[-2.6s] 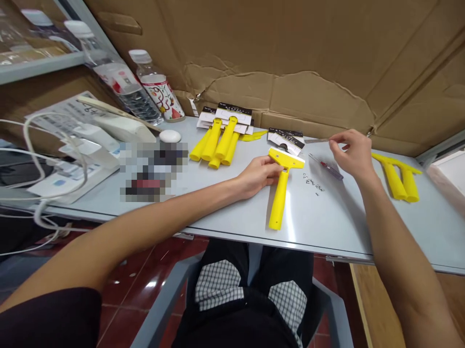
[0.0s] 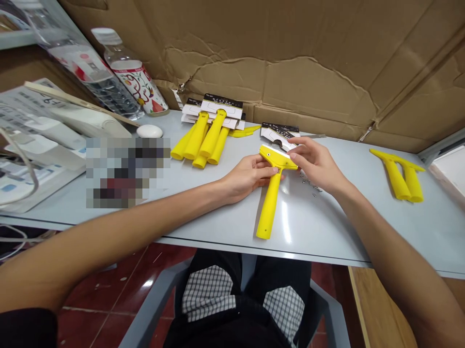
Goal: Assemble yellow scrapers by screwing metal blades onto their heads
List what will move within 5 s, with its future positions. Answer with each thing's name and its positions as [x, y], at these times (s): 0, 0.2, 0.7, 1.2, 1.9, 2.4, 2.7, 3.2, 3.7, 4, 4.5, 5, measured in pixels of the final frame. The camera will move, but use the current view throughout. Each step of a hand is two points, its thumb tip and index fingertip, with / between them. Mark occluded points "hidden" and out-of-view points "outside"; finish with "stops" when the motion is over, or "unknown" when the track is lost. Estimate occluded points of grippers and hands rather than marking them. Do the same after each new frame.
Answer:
yellow scraper handle: [270, 197] [270, 197] [269, 194] [265, 175] [262, 173] [260, 197] [260, 200] [260, 201] [262, 200] [265, 201] stops
yellow clamp plate: [278, 159] [279, 158] [284, 157] [284, 154] [286, 153] [282, 161] [282, 164] [284, 164] [284, 163] [287, 155] stops
metal scraper blade: [277, 151] [278, 150] [284, 150] [288, 149] [289, 149] [281, 155] [281, 157] [280, 155] [280, 153] [269, 153] stops
left hand: [282, 170]/[281, 163] [283, 170]/[283, 163] [281, 170]/[275, 154] [275, 179]/[281, 146] [276, 169]/[274, 142] [275, 160]/[276, 163] [277, 163]/[279, 165] [276, 163]/[278, 165] [278, 160]/[279, 163] stops
right hand: [288, 156]/[285, 144] [284, 160]/[285, 152] [284, 163]/[288, 157] [284, 164]/[286, 154] [286, 162]/[286, 148] [283, 165]/[279, 157] [285, 162]/[280, 161] [284, 162]/[285, 166] [281, 163]/[284, 163] [283, 166]/[287, 158] [285, 163]/[289, 158] [284, 162]/[289, 159]

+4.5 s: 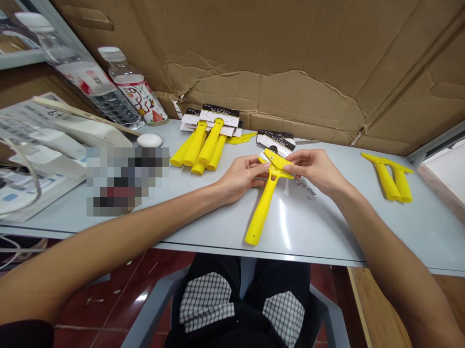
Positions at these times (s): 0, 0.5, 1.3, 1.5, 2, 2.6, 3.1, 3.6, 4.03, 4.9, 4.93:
yellow scraper handle: [263, 205] [264, 205] [259, 195] [257, 193] [258, 200] [253, 196] [259, 201] [258, 205] [251, 205] [261, 206] [262, 206]
yellow clamp plate: [279, 161] [278, 161] [286, 156] [290, 161] stops
metal scraper blade: [264, 159] [263, 158] [279, 175] [279, 175] [279, 175] [282, 157] [286, 142] [272, 158] [270, 161] stops
left hand: [276, 165]/[274, 167] [276, 164]/[274, 166] [264, 159]/[266, 158] [261, 159]/[262, 158] [266, 164]/[268, 164] [262, 159]/[262, 153] [271, 164]/[272, 162] [273, 166]/[275, 163] [270, 162]/[273, 164] [263, 162]/[261, 164] [262, 162]/[261, 164]
right hand: [280, 168]/[284, 163] [279, 167]/[284, 164] [293, 157]/[296, 157] [296, 159]/[297, 160] [299, 162]/[297, 165] [287, 177]/[286, 180] [294, 155]/[298, 158] [282, 168]/[286, 168] [280, 172]/[281, 172] [276, 166]/[282, 160] [277, 165]/[283, 160]

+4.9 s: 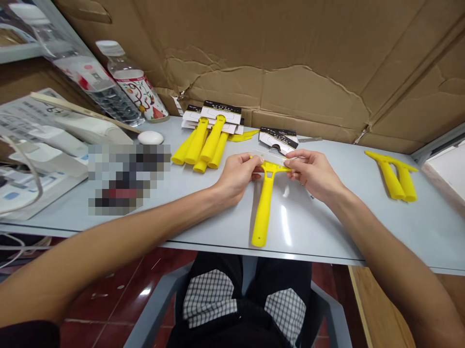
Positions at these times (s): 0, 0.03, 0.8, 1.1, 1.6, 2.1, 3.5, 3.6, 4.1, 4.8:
yellow scraper handle: [264, 205] [264, 205] [280, 200] [276, 192] [276, 193] [277, 193] [287, 209] [286, 209] [284, 208] [283, 205]
yellow clamp plate: [293, 163] [293, 163] [293, 163] [293, 163] [302, 165] [297, 156] [290, 166] [289, 166] [286, 168] [285, 166]
metal scraper blade: [273, 159] [273, 159] [280, 157] [277, 150] [277, 151] [278, 152] hidden hidden hidden [281, 157]
left hand: [266, 161]/[264, 162] [265, 161]/[264, 162] [263, 157]/[266, 159] [257, 150]/[259, 152] [259, 152]/[260, 153] [259, 153]/[261, 155] [272, 163]/[278, 168] [271, 163]/[279, 167] [272, 161]/[279, 165] [270, 158]/[277, 161]
right hand: [280, 164]/[285, 158] [280, 163]/[286, 158] [289, 161]/[293, 153] [298, 153]/[297, 156] [299, 166]/[298, 163] [299, 162]/[300, 159] [287, 172]/[286, 168] [286, 172]/[286, 167] [287, 172]/[284, 166] [291, 166]/[290, 160]

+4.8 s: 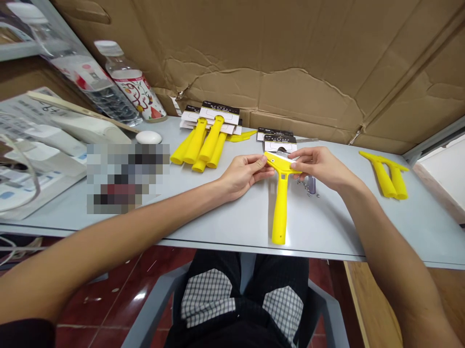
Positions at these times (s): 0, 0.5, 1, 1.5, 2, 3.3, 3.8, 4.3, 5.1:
yellow scraper handle: [280, 203] [279, 206] [259, 201] [261, 176] [262, 176] [241, 188] stops
yellow clamp plate: [282, 164] [283, 168] [277, 166] [278, 159] [277, 160] [274, 154] stops
small purple screwdriver: [311, 182] [311, 182] [311, 182] hidden hidden [318, 163] [309, 157] [309, 157] hidden
small metal screw: hidden hidden hidden hidden hidden hidden hidden [300, 181] [293, 161]
left hand: [268, 158]/[274, 160] [271, 161]/[274, 164] [268, 154]/[269, 157] [269, 182]/[277, 155] [273, 181]/[278, 161] [263, 174]/[259, 171] [266, 174]/[265, 168] stops
right hand: [288, 165]/[287, 159] [287, 170]/[287, 160] [278, 172]/[283, 168] [280, 166]/[282, 157] [279, 166]/[280, 151] [321, 164]/[319, 157] [309, 181]/[304, 184] [307, 183]/[303, 186] [295, 163]/[292, 163]

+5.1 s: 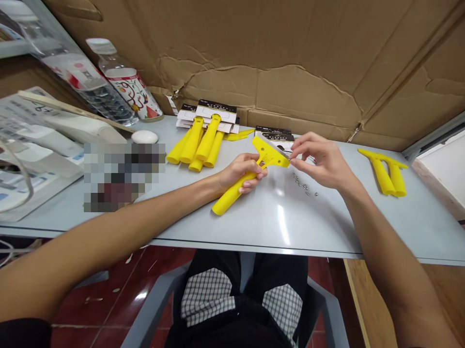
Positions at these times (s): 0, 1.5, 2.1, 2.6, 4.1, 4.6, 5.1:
yellow clamp plate: [271, 154] [270, 155] [270, 151] [264, 145] [264, 149] stops
metal scraper blade: [274, 147] [273, 147] [272, 144] [266, 139] [265, 143] stops
small purple screwdriver: hidden hidden [319, 157] [304, 153] [305, 155] [305, 151] [306, 150]
small metal screw: [290, 159] [279, 166] [278, 159] [272, 153] [271, 156] stops
right hand: [292, 161]/[289, 162] [277, 167]/[285, 161] [319, 164]/[318, 160] [304, 159]/[300, 157] [294, 159]/[292, 160] [298, 153]/[294, 151] [300, 151]/[300, 151]

